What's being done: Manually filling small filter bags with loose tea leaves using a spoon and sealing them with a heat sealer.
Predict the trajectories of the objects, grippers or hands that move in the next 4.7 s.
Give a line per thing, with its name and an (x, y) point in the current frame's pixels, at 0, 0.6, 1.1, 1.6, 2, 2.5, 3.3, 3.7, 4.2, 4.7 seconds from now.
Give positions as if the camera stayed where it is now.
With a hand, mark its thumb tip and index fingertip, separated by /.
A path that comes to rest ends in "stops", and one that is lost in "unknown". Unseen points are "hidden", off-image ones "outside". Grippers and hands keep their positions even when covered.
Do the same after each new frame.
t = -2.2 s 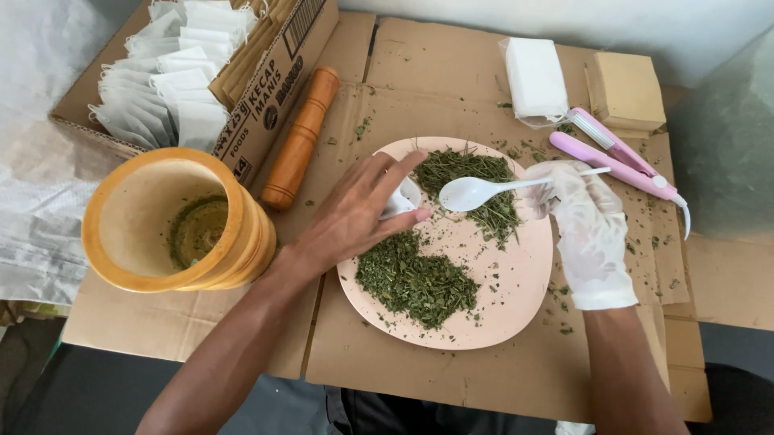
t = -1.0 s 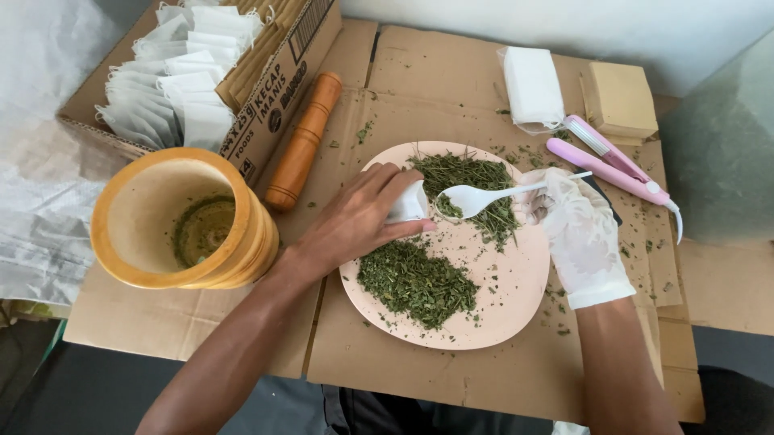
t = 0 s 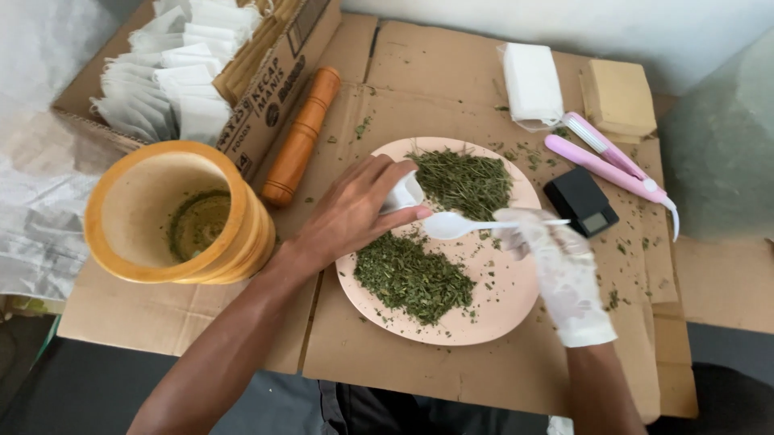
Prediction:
white plastic spoon: (479, 225) (465, 262) stops
white filter bag: (403, 193) (403, 192) (402, 197) (470, 190) (458, 187) (467, 196) (461, 205) (469, 207) (462, 210) (455, 202)
left hand: (423, 214)/(416, 168) (428, 215)/(422, 172) (431, 213)/(425, 172) (479, 175)/(473, 175) (452, 180)/(455, 175) (459, 192)/(460, 192) (454, 200)/(450, 203) (462, 201)/(460, 203) (463, 203)/(453, 207) (456, 198)/(446, 198)
right hand: (521, 216)/(509, 209) (593, 224)/(638, 192) (574, 227)/(612, 200) (471, 221)/(471, 205) (470, 219)/(472, 194) (475, 214)/(477, 201) (464, 240)/(460, 206) (455, 237)/(452, 202) (454, 236)/(453, 209) (458, 244)/(460, 215)

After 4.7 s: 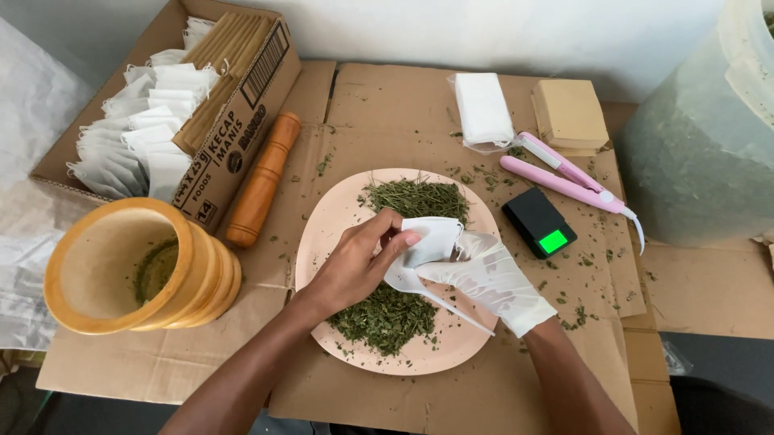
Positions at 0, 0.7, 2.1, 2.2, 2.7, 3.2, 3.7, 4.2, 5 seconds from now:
white filter bag: (428, 240) (431, 243) (545, 212) (545, 212) (547, 212) (515, 195) (430, 233) (431, 235) (208, 161)
left hand: (412, 242)/(405, 242) (415, 248)/(414, 250) (417, 241)/(424, 221) (417, 241)/(424, 221) (417, 243)/(426, 223) (427, 252)/(435, 232) (410, 240)/(408, 237) (403, 237)/(406, 237) (186, 146)/(195, 142)
right hand: (435, 281)/(435, 252) (433, 249)/(437, 214) (576, 202)/(602, 198) (575, 203)/(599, 206) (574, 200)/(597, 206) (534, 197)/(547, 173) (442, 242)/(459, 199) (447, 249)/(454, 225) (212, 165)/(234, 173)

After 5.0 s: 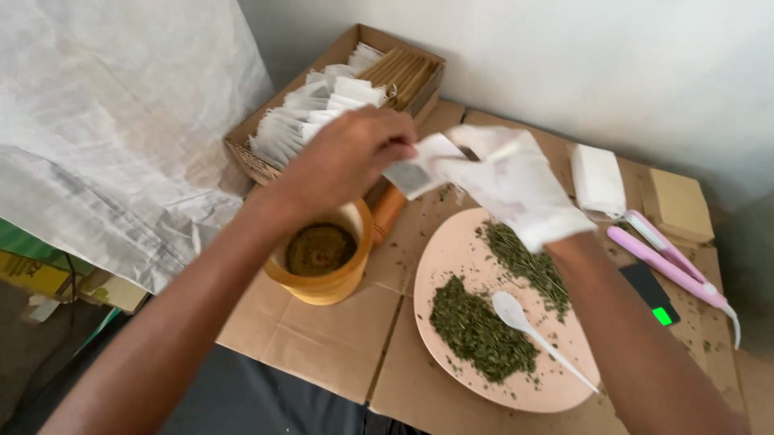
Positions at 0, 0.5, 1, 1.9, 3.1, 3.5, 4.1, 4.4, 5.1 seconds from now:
white filter bag: (422, 166) (308, 142) (308, 158) (311, 164) (301, 153) (313, 172) stops
left hand: (407, 150)/(413, 149) (289, 143)/(292, 145) (298, 175)/(301, 136) (289, 159)/(290, 130) (291, 158)/(280, 120) (304, 140)/(286, 104) (488, 248)/(492, 222) (525, 249)/(531, 235) (601, 201)/(609, 193)
right hand: (427, 170)/(437, 180) (316, 146)/(320, 136) (316, 151)/(321, 145) (319, 151)/(325, 148) (313, 150)/(306, 129) (319, 146)/(328, 122) (532, 275)/(529, 253) (570, 290)/(574, 273) (618, 218)/(619, 202)

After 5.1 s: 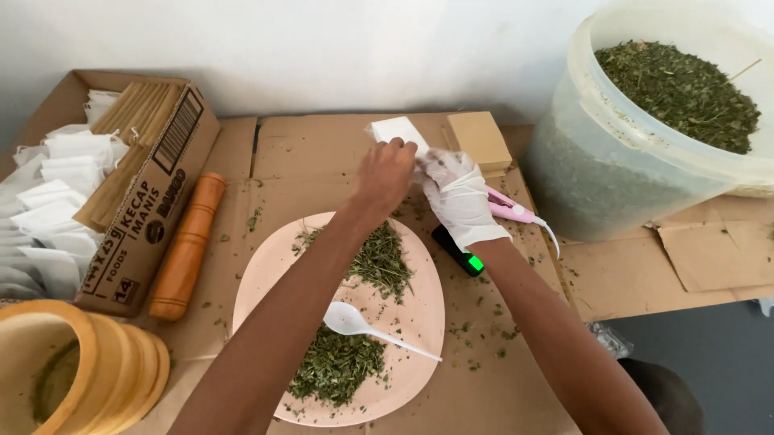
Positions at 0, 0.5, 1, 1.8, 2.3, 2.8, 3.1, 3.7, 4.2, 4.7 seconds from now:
white filter bag: hidden hidden hidden (414, 167) (429, 180) (333, 279) (324, 305) (325, 305) (320, 309) (323, 312)
left hand: (407, 162)/(410, 153) (403, 158)/(410, 153) (403, 168)/(410, 153) (405, 173)/(406, 158) (388, 191)/(400, 160) (340, 280)/(338, 261) (324, 303)/(332, 287) (335, 311)/(329, 268) (327, 303)/(327, 265) (326, 301)/(329, 289)
right hand: (420, 176)/(416, 160) (416, 167)/(421, 148) (416, 167)/(419, 161) (409, 165)/(414, 165) (448, 163)/(447, 160) (372, 274)/(367, 270) (361, 290)/(354, 286) (362, 303)/(354, 279) (354, 316)/(348, 283) (350, 322)/(341, 293)

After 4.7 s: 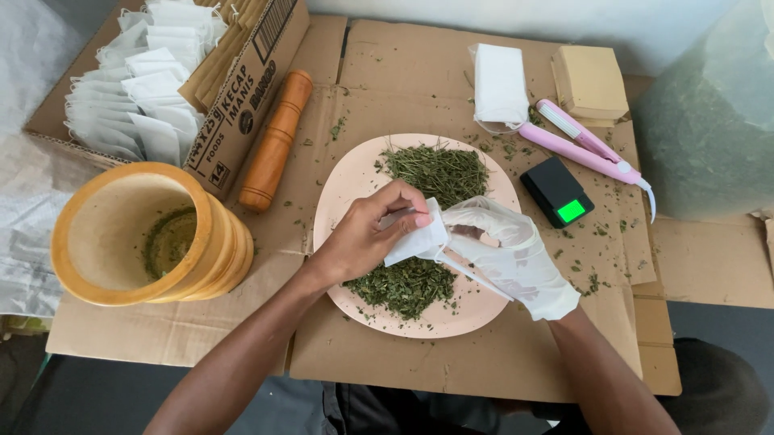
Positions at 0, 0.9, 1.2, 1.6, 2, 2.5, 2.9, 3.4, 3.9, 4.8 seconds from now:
white plastic spoon: (452, 265) (452, 265) (452, 265) (452, 265) (452, 265) (452, 265) (452, 265) (448, 242) (458, 224) (422, 205)
white filter bag: (416, 234) (425, 226) (418, 231) (426, 241) (431, 236) (433, 241) (399, 202) (375, 178) stops
left hand: (422, 224)/(427, 212) (430, 224)/(445, 210) (426, 220)/(441, 217) (435, 230)/(450, 227) (455, 277)/(458, 203) (446, 264)/(454, 214) (417, 219)/(418, 174) (398, 197)/(394, 151) (390, 192)/(388, 143) (390, 194)/(379, 145)
right hand: (442, 249)/(438, 219) (450, 246)/(435, 229) (443, 252)/(445, 247) (439, 251)/(455, 266) (438, 262)/(444, 267) (447, 270)/(443, 265) (472, 272)/(474, 260) (471, 262)/(468, 245) (482, 255)/(476, 230) (435, 190)/(428, 190)

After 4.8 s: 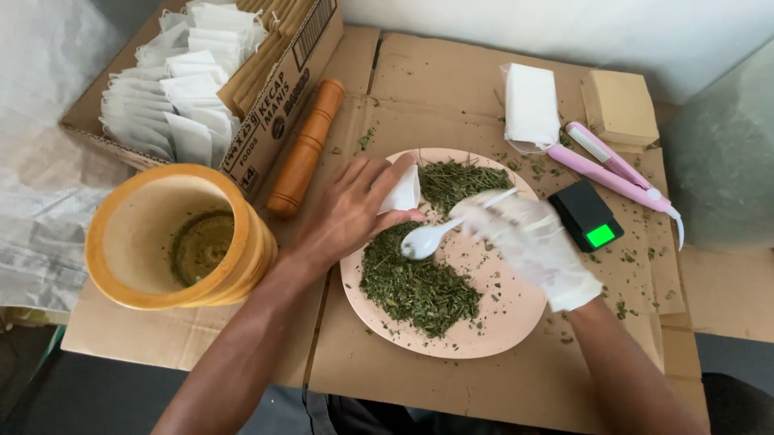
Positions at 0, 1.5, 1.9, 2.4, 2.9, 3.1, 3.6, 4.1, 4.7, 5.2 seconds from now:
white plastic spoon: (452, 224) (480, 193) (455, 215) (484, 201) (484, 233) (484, 234) (512, 208) (455, 203) (507, 208) (478, 242)
white filter bag: (400, 190) (415, 213) (412, 209) (407, 207) (408, 206) (408, 207) (413, 214) (411, 213) stops
left hand: (418, 210)/(412, 160) (430, 245)/(423, 184) (426, 239)/(415, 180) (423, 229)/(418, 183) (422, 231)/(421, 184) (422, 233)/(420, 186) (428, 240)/(419, 185) (427, 240)/(415, 189) (421, 233)/(414, 186) (416, 230)/(418, 189)
right hand: (468, 210)/(459, 209) (499, 182)/(490, 180) (463, 232)/(455, 213) (516, 187)/(492, 193) (516, 213)/(495, 223) (517, 214)/(496, 226) (556, 192)/(538, 195) (457, 211)/(444, 196) (542, 189)/(525, 190) (507, 221)/(489, 237)

